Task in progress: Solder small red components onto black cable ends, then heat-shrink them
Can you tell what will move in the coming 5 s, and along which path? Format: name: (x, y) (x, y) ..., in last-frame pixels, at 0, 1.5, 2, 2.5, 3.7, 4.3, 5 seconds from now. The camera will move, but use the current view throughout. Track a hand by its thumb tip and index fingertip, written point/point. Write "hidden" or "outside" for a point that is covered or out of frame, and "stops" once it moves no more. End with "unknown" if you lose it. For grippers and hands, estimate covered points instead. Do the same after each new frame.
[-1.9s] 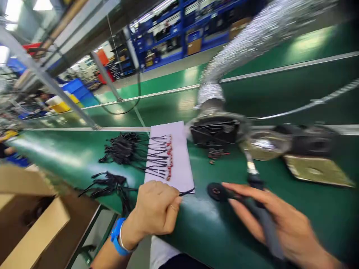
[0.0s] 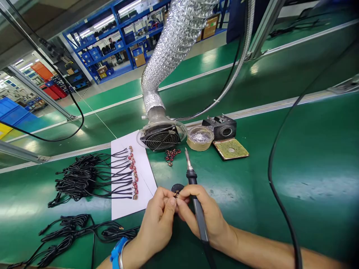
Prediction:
soldering iron: (195, 198) (199, 204) (199, 208) (238, 213) (237, 208) (235, 210) (234, 219)
black cable: (115, 233) (110, 231) (110, 229) (110, 230) (113, 225) stops
thin solder wire: (107, 127) (107, 133) (110, 133) (109, 137) (119, 141) stops
left hand: (173, 195)/(175, 203) (177, 201)/(178, 208) (177, 199)/(176, 207) (169, 193)/(171, 196) (173, 191)/(174, 197) stops
right hand: (182, 200)/(183, 199) (186, 200)/(180, 202) (187, 206)/(178, 206) (210, 202)/(199, 184) (207, 200)/(200, 194) (206, 202)/(199, 196) (210, 210)/(196, 201)

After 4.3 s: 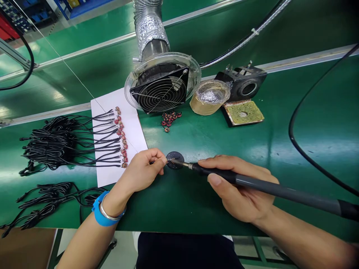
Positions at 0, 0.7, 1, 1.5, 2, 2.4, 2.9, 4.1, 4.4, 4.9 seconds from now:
soldering iron: (252, 183) (253, 196) (251, 203) (250, 205) (242, 195) (205, 171) (195, 174) (191, 164) (192, 167) (280, 178)
black cable: (94, 197) (94, 197) (94, 197) (95, 196) (95, 196) (92, 197) (93, 198) (98, 198) (102, 198) (106, 199)
thin solder wire: (93, 97) (93, 97) (93, 96) (94, 96) (94, 96) (93, 95) (89, 106) (92, 107) (94, 110) (97, 113)
right hand: (209, 172)/(201, 167) (213, 182)/(200, 174) (209, 185)/(195, 179) (213, 188)/(199, 179) (209, 179)/(201, 165) (186, 162)/(178, 163) (182, 164)/(173, 167) (180, 159)/(170, 155) (182, 162)/(171, 157) (228, 167)/(218, 162)

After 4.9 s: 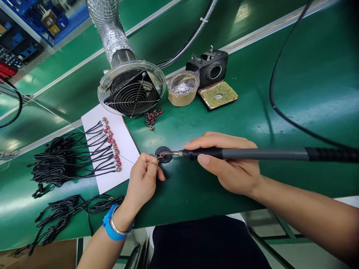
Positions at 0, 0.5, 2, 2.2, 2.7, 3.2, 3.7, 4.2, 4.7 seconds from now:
soldering iron: (236, 154) (231, 152) (195, 154) (187, 154) (177, 157) (177, 164) (178, 162) (177, 161) (178, 148)
thin solder wire: (81, 131) (87, 134) (85, 131) (84, 129) (82, 130) (80, 128) (77, 127) (78, 121) (78, 123)
right hand: (197, 153)/(187, 151) (197, 154)/(188, 155) (178, 150)/(169, 145) (172, 152)/(165, 152) (167, 155)/(158, 156) (166, 160)/(157, 162) (167, 159)/(158, 160) (168, 160)/(159, 159) (171, 151)/(162, 147)

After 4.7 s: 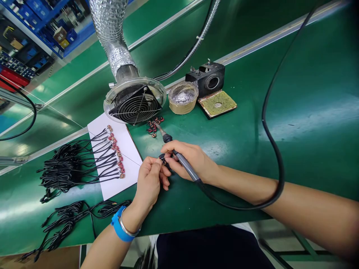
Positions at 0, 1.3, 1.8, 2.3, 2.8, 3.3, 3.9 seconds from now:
soldering iron: (179, 155) (237, 164) (235, 165) (238, 166) (242, 149) (221, 135) (176, 163)
thin solder wire: (87, 132) (94, 132) (95, 133) (96, 132) (89, 130) (83, 127) (81, 125)
left hand: (162, 158)/(160, 166) (164, 159)/(161, 167) (164, 158)/(162, 167) (165, 158)/(162, 167) (165, 158)/(162, 167) (163, 159)/(162, 169) (161, 168)/(160, 173)
right hand: (173, 159)/(164, 155) (204, 162)/(196, 159) (202, 163)/(194, 161) (205, 163)/(197, 161) (207, 142)/(201, 133) (202, 133)/(198, 119) (171, 167)/(163, 161)

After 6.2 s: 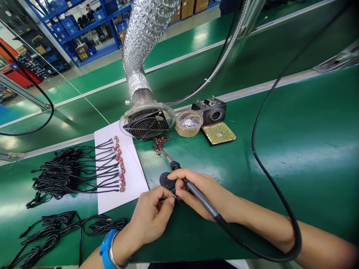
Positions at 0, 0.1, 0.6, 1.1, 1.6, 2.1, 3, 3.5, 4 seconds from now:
black cable: (108, 225) (108, 224) (107, 225) (107, 224) (108, 224) (107, 226) hidden hidden (168, 192)
small red component: (179, 196) (180, 195) (179, 193) (181, 192) (181, 192) (182, 187) hidden hidden hidden
thin solder wire: (98, 112) (97, 116) (95, 114) (96, 115) (98, 114) (95, 115) hidden hidden (88, 120)
left hand: (172, 197)/(174, 205) (170, 195)/(172, 203) (170, 195)/(171, 203) (169, 196)/(171, 202) (169, 195)/(170, 200) (166, 194)/(168, 200) unknown
right hand: (181, 193)/(171, 181) (181, 194)/(171, 178) (181, 196)/(174, 178) (185, 196)/(173, 179) (183, 199)/(172, 180) (177, 192)/(173, 177) (172, 192)/(168, 174) (180, 191)/(170, 179) (179, 190)/(174, 189)

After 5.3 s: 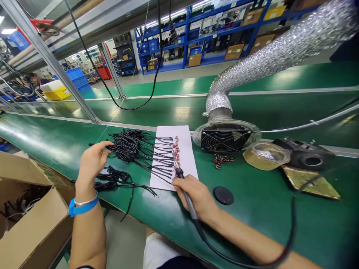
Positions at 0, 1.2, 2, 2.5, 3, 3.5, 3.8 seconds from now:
soldering iron: (187, 196) (208, 188) (240, 158) (240, 163) (238, 163) (250, 197) (252, 196)
black cable: (135, 159) (134, 151) stops
thin solder wire: (109, 125) (157, 120) (186, 116) (187, 116) (187, 111) stops
left hand: (107, 151)/(112, 145) (141, 160)/(144, 159) (205, 155)/(207, 149) (207, 154)/(215, 150) (201, 166)/(208, 166) (207, 186)/(214, 186) (209, 190)/(218, 190)
right hand: (180, 185)/(173, 186) (195, 185)/(193, 180) (229, 156)/(231, 149) (232, 171)/(231, 159) (229, 165)/(230, 158) (234, 198)/(235, 193) (237, 196)/(238, 190)

